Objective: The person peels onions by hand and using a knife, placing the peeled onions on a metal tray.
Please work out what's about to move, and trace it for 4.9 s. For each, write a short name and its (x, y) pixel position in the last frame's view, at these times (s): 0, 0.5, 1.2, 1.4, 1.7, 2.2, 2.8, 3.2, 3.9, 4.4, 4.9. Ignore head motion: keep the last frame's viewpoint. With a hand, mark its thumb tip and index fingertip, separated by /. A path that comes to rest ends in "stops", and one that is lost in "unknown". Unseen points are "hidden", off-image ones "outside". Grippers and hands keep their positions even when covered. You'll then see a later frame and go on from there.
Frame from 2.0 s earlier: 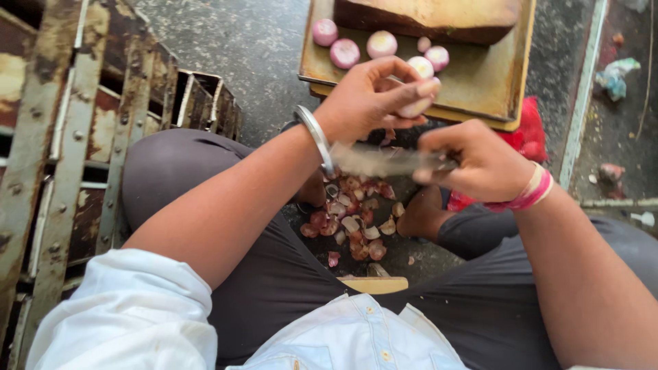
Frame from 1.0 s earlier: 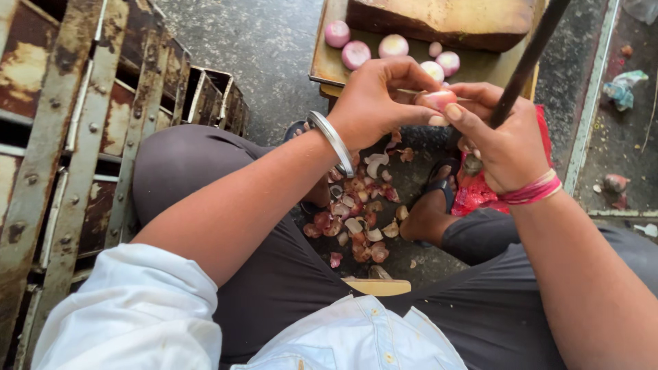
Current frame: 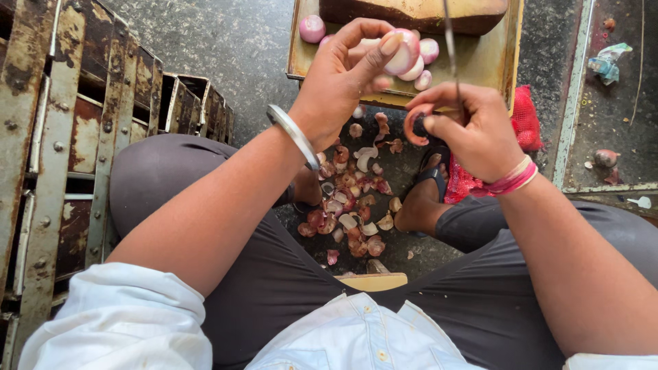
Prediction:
long serrated knife: (452, 57) (451, 64) (451, 59) (460, 59) (455, 63) (448, 63) (512, 72) (480, 70) (479, 67) (468, 71) (401, 76)
small red onion: (400, 51) (411, 70) (417, 80) (421, 88) (416, 90) (416, 88) (409, 86) (406, 94) (399, 101) (396, 92) (400, 106)
left hand: (393, 50)/(400, 37) (399, 63)/(411, 58) (413, 96)/(412, 60) (416, 110)/(411, 55) (416, 114)/(408, 58) (421, 114)/(408, 62) (414, 110)/(406, 48) (417, 118)/(411, 57) (409, 115)/(408, 62) (407, 115)/(407, 72) (414, 124)/(414, 73)
right hand: (428, 109)/(420, 102) (471, 75)/(434, 146) (474, 90)/(436, 147) (479, 102)/(436, 155) (472, 113)/(433, 157) (467, 103)/(433, 157) (432, 104)/(433, 65) (429, 117)/(429, 86) (449, 105)/(432, 97) (426, 111)/(424, 94) (425, 118)/(416, 95)

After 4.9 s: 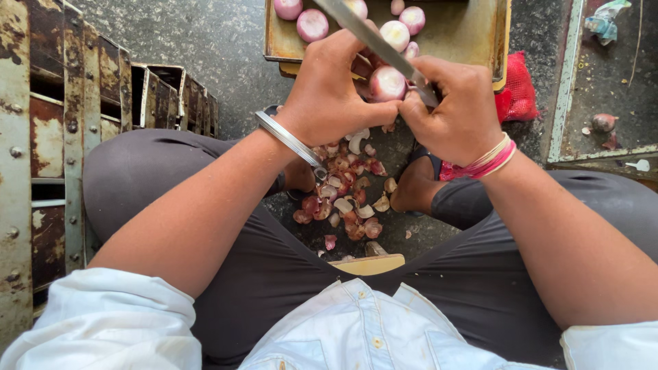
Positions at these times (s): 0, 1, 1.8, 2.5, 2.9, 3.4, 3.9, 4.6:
long serrated knife: (382, 49) (440, 41) (376, 58) (436, 56) (484, 27) (560, 65) (603, 87) hidden
small red onion: (388, 84) (390, 75) (388, 78) (349, 57) (364, 43) stops
red mesh onion bag: (512, 101) (512, 101) (512, 101) (512, 101) (512, 101) (512, 101) (512, 101) (489, 71)
left hand: (400, 101)/(395, 45) (398, 97)/(392, 50) (394, 72)/(377, 30) (361, 67)/(345, 9) (367, 53)/(350, 1) (406, 97)/(425, 21) (411, 168)/(434, 138) (466, 122)/(472, 100)
right hand: (411, 93)/(401, 70) (406, 91)/(393, 64) (413, 88)/(410, 61) (448, 96)/(419, 83) (442, 57)/(434, 48) (615, 25)/(606, 31) (588, 71)/(574, 69) (502, 78)/(503, 75)

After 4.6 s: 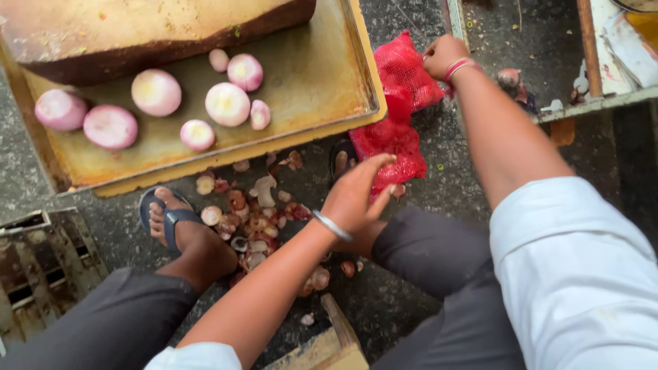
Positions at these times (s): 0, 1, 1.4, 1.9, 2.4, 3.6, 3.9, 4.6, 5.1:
medium red onion: hidden hidden hidden hidden hidden (444, 221) (431, 239) outside outside
red mesh onion bag: (396, 108) (395, 117) (410, 102) (419, 115) (406, 104) (446, 114) stops
left hand: (391, 186)/(388, 154) (372, 164)/(366, 143) (370, 161)/(363, 141) (364, 164)/(362, 143) (362, 170)/(360, 149) (305, 198)/(302, 188) (325, 279)/(324, 274) outside outside
right hand: (421, 66)/(422, 61) (416, 64)/(428, 61) (435, 93)/(443, 90) (436, 109)/(440, 106) (442, 113)/(441, 110) (438, 218)/(471, 215) (443, 225)/(447, 218) outside outside

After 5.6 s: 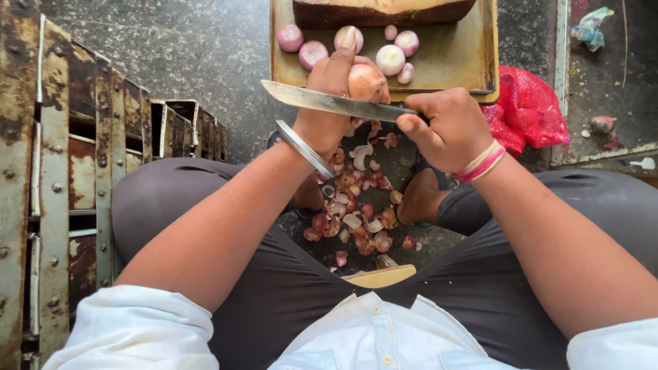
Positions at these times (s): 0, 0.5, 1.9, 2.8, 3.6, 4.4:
long serrated knife: (355, 107) (339, 111) (380, 186) (367, 114) (355, 123) (360, 81)
medium red onion: (365, 83) (370, 104) (370, 121) (359, 76) (368, 96) (356, 57)
left hand: (343, 35)/(375, 87) (367, 85)/(381, 103) (384, 90)/(378, 136) (361, 50)/(375, 65) (360, 81)/(363, 65) (339, 40)/(358, 46)
right hand: (396, 115)/(423, 123) (377, 130)/(395, 131) (383, 205)/(423, 143) (396, 128)/(411, 115) (376, 139)/(414, 132) (388, 101)/(436, 87)

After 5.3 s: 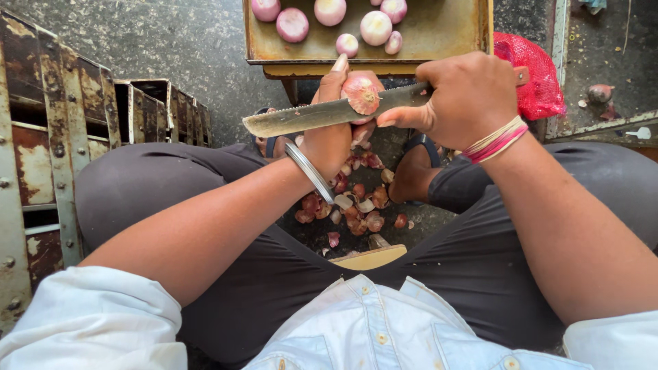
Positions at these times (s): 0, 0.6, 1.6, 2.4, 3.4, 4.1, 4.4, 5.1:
long serrated knife: (365, 105) (419, 91) (370, 176) (429, 36) (396, 34) (441, 5) (432, 2) (441, 2)
medium red onion: (362, 92) (355, 93) (362, 82) (391, 58) (360, 75) (372, 105) (369, 109) (369, 86)
left hand: (340, 63)/(377, 96) (354, 57)/(377, 86) (369, 41)/(370, 98) (387, 78)/(402, 41) (398, 120)/(405, 36) (381, 121)/(411, 19) (375, 113)/(394, 14) (375, 115)/(375, 61)
right hand: (377, 127)/(432, 95) (418, 111)/(475, 77) (376, 198)/(420, 136) (453, 60)/(405, 112) (425, 86)/(372, 123) (381, 100)/(374, 86) (380, 105)/(375, 92) (389, 93)/(380, 74)

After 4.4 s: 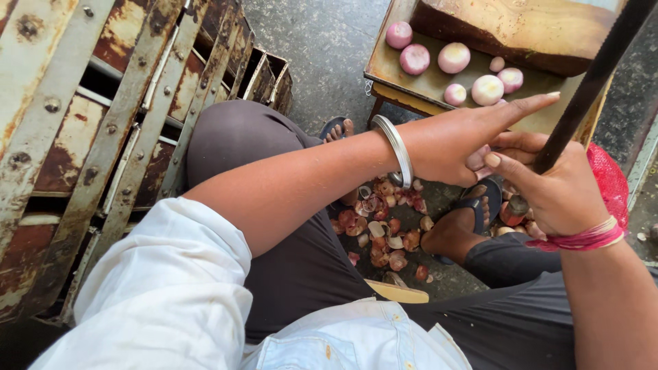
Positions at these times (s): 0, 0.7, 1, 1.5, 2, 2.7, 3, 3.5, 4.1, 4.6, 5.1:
long serrated knife: (586, 92) (595, 95) (602, 101) (610, 113) (618, 115) (588, 117) (584, 118) (590, 117) (612, 126) stops
medium red onion: (479, 158) (487, 139) (494, 128) (503, 130) (529, 129) (516, 148) (512, 150) (512, 151) (520, 116) (521, 120) (521, 127)
left hand: (481, 164)/(553, 90) (480, 166)/(503, 121) (493, 153)/(510, 109) (494, 151)/(523, 108) (502, 138)/(526, 105) (502, 131)/(531, 121) (499, 132)/(515, 125) (422, 169)/(454, 130) (504, 139)/(537, 91) (514, 145)/(546, 98) (515, 151)/(546, 110)
right hand: (492, 159)/(488, 146) (504, 152)/(501, 133) (517, 149)/(511, 127) (551, 135)/(530, 128) (545, 136)/(535, 111) (522, 156)/(549, 94) (522, 160)/(554, 92) (524, 159)/(556, 88) (550, 138)/(536, 111) (532, 140)/(539, 110) (536, 141)/(537, 109)

